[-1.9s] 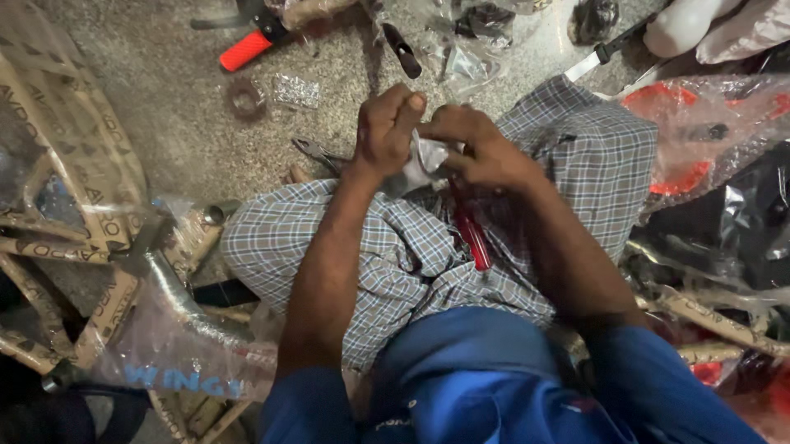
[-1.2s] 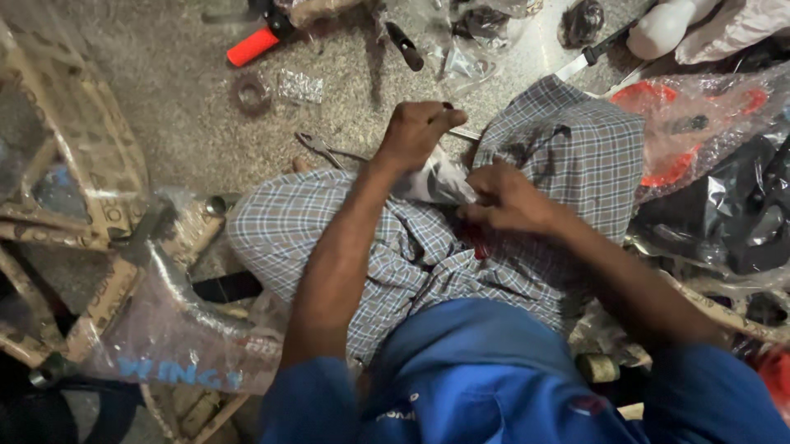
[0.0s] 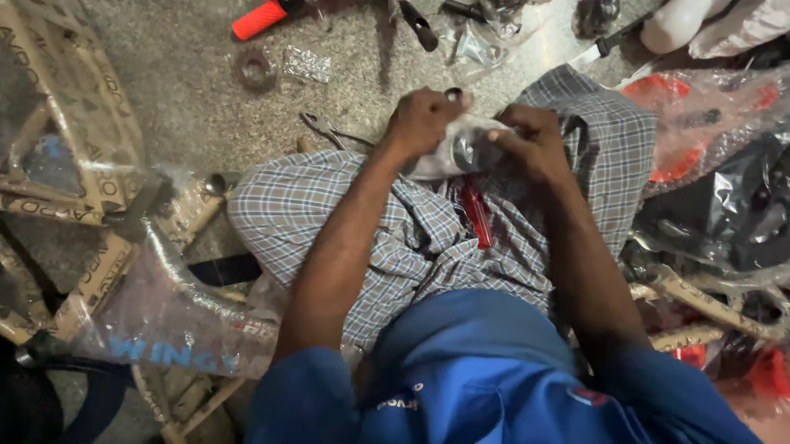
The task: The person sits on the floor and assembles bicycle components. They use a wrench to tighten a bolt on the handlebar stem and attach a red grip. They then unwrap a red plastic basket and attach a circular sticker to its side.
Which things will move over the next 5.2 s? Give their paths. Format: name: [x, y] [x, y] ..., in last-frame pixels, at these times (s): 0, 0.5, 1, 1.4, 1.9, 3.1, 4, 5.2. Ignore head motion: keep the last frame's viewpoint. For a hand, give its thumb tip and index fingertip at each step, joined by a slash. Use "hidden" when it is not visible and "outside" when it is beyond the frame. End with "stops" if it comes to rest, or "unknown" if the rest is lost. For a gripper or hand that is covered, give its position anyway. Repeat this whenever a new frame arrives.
white bottle in clear plastic bag: [459, 148] [456, 143] [458, 144] [468, 142] [469, 144] [446, 73] [453, 100] [447, 76]
black ring-shaped bottle holder clamp: hidden hidden hidden hidden hidden [550, 73] [505, 80] [506, 83]
left hand: [469, 103]/[440, 126] [440, 155]/[443, 111] [452, 146]/[460, 100] [453, 136]/[460, 124] [467, 127]/[474, 109] [373, 50]/[381, 61] [422, 73]/[404, 63] [438, 92]/[431, 35]
right hand: [493, 137]/[499, 139] [484, 166]/[492, 148] [479, 168]/[486, 151] [508, 147]/[503, 143] [489, 134]/[491, 107] [572, 94]/[584, 72] [502, 95]/[518, 62] [542, 73]/[552, 43]

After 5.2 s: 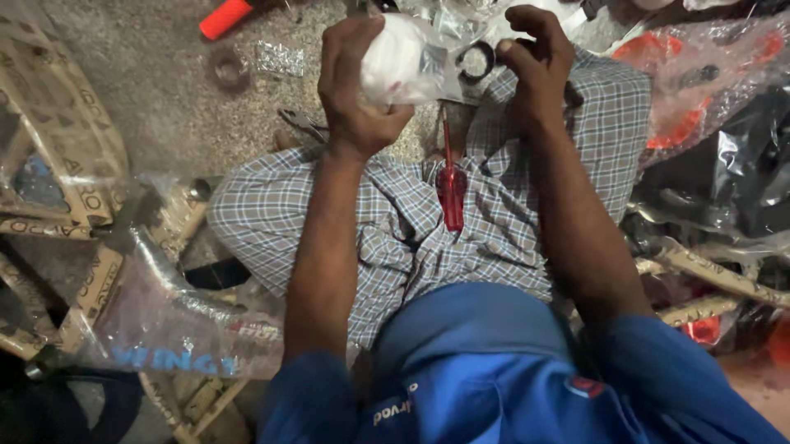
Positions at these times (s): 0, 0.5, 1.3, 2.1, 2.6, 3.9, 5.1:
white bottle in clear plastic bag: [405, 62] [410, 66] [405, 59] [402, 48] [416, 74] [441, 71] [473, 54]
left hand: [401, 79]/[379, 21] [413, 75]/[393, 19] [408, 73]/[390, 17] [361, 43]/outside [379, 33]/[373, 25] [432, 81]/[422, 79] [424, 55]/[426, 83]
right hand: [508, 45]/[515, 12] [464, 87]/[471, 34] [514, 22]/[508, 20] [469, 62]/[459, 36] [485, 81]/[485, 78] [466, 66]/[465, 65] [537, 18]/outside

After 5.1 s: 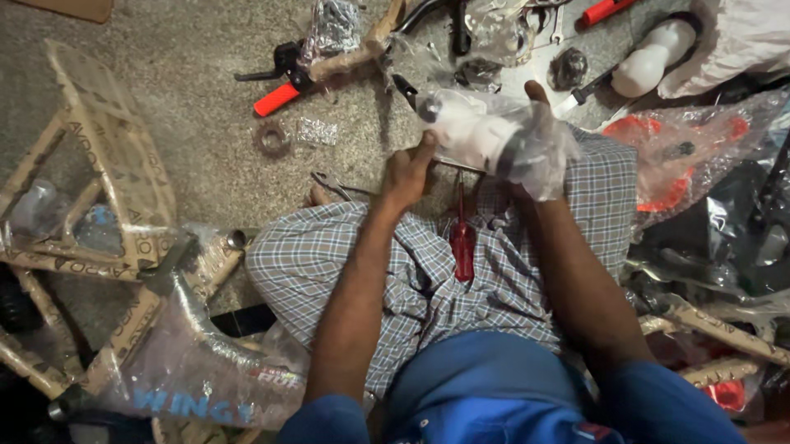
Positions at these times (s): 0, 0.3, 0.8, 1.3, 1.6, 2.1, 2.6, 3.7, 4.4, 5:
white bottle in clear plastic bag: [479, 136] [439, 137] [423, 136] [406, 148] [389, 138] [440, 131] hidden hidden hidden hidden
handlebar with red grips and black stem: [389, 31] [389, 31] [389, 31] [389, 31] [389, 31] [389, 31] [389, 31] [285, 120] [217, 108] [247, 98]
left hand: [438, 136]/[440, 157] [428, 141]/[398, 95] [447, 155]/[369, 102] [420, 150]/[355, 104] [397, 137]/[338, 102] [424, 122]/[391, 93] [360, 107]/[353, 104] [368, 105]/[360, 102] [322, 108]/[299, 111] [337, 103]/[327, 105]
right hand: [530, 110]/[507, 87] [487, 128]/[472, 116] [489, 130]/[461, 126] [487, 124]/[444, 133] [476, 117]/[444, 136] [458, 167]/[467, 124] outside/[769, 133] [392, 167]/[383, 141] [361, 162]/[363, 152] [430, 164]/[437, 156]

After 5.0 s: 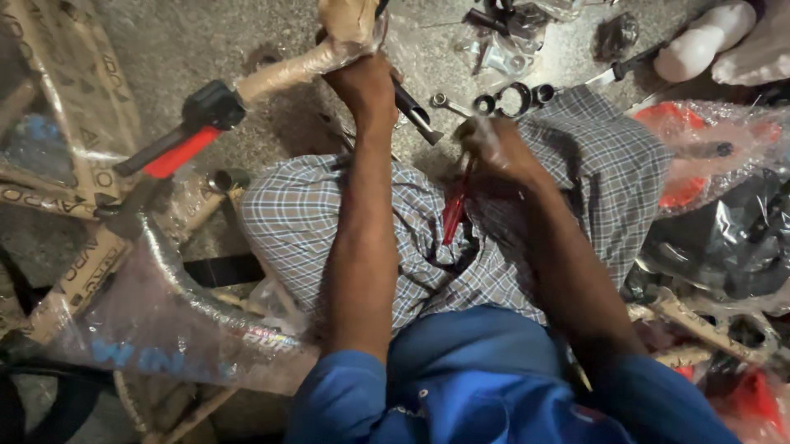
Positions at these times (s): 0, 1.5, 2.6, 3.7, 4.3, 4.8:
handlebar with red grips and black stem: [348, 31] [369, 61] [408, 75] [429, 64] [402, 79] [388, 82]
black ring-shaped bottle holder clamp: [518, 97] [544, 87] [464, 84] [465, 68] [448, 70] [440, 72]
left hand: [376, 36]/[361, 35] [388, 46]/[380, 47] [456, 74]/[437, 70] [440, 64]/[426, 46] [431, 65]/[408, 51] [422, 66]/[410, 63]
right hand: [467, 135]/[475, 126] [548, 119]/[557, 112] [449, 134]/[461, 117] [536, 107]/[500, 118] [538, 103]/[502, 117] [500, 114]/[473, 131]

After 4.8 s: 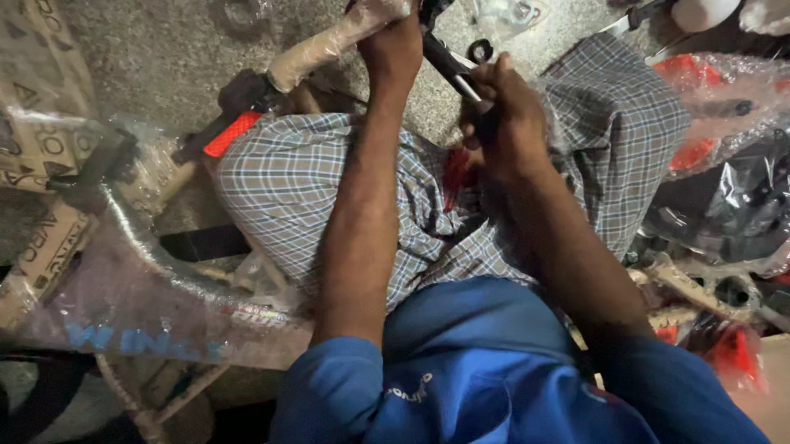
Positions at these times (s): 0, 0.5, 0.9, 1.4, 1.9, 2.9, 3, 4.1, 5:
handlebar with red grips and black stem: [377, 12] [394, 11] outside outside outside outside outside outside outside
black ring-shaped bottle holder clamp: [433, 7] outside outside outside outside outside outside outside outside
metal stem wedge nut: hidden hidden [470, 74] [470, 73] [489, 80] [473, 75] [479, 74] [477, 83] [471, 94]
left hand: outside [413, 2]/outside outside outside outside outside outside outside outside
right hand: [508, 57]/[474, 79] [491, 72]/[474, 85] [489, 72]/[462, 88] [488, 70]/[464, 85] [480, 89]/[497, 69] [498, 65]/[467, 89] [499, 64]/[470, 81] [488, 75]/[470, 85] [479, 88]/[477, 81]

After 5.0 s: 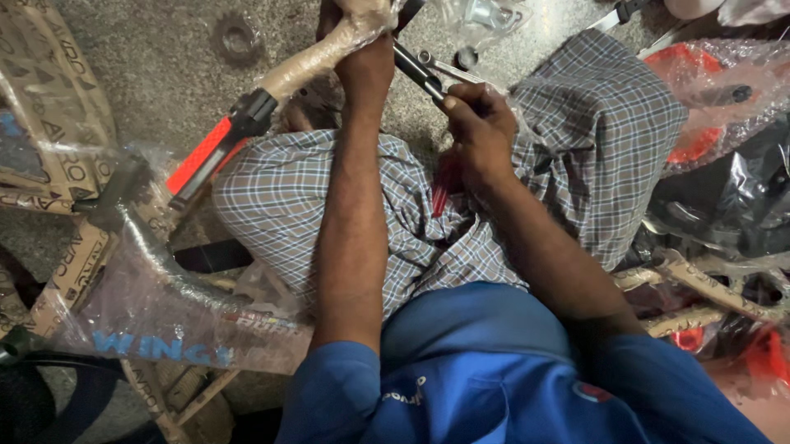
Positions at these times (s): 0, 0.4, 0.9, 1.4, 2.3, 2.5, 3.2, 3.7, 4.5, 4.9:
handlebar with red grips and black stem: [364, 20] [369, 13] [364, 10] [367, 15] [362, 17] [365, 15] [338, 21] [330, 23] [332, 23] [336, 29]
black ring-shaped bottle holder clamp: [409, 11] [409, 10] [405, 11] [406, 14] [404, 16] [405, 16] [385, 45] [383, 62] [384, 68] [385, 73]
metal stem wedge nut: [446, 101] [450, 99] hidden hidden [441, 94] [455, 95] [442, 81] [433, 89] [438, 92] [441, 100]
left hand: [386, 9]/outside [387, 1]/outside [386, 6]/outside [382, 5]/outside [385, 7]/outside [388, 7]/outside [326, 30]/[334, 17] [313, 28]/[321, 15] [320, 26]/[325, 13] [323, 34]/[328, 22]
right hand: [452, 95]/[451, 88] [441, 103]/[444, 87] [446, 92]/[439, 94] [437, 107]/[436, 104] [448, 96]/[440, 101] [444, 104]/[450, 87] [452, 73]/[440, 88] [439, 85]/[430, 96] [445, 87]/[445, 94] [436, 102]/[449, 96]

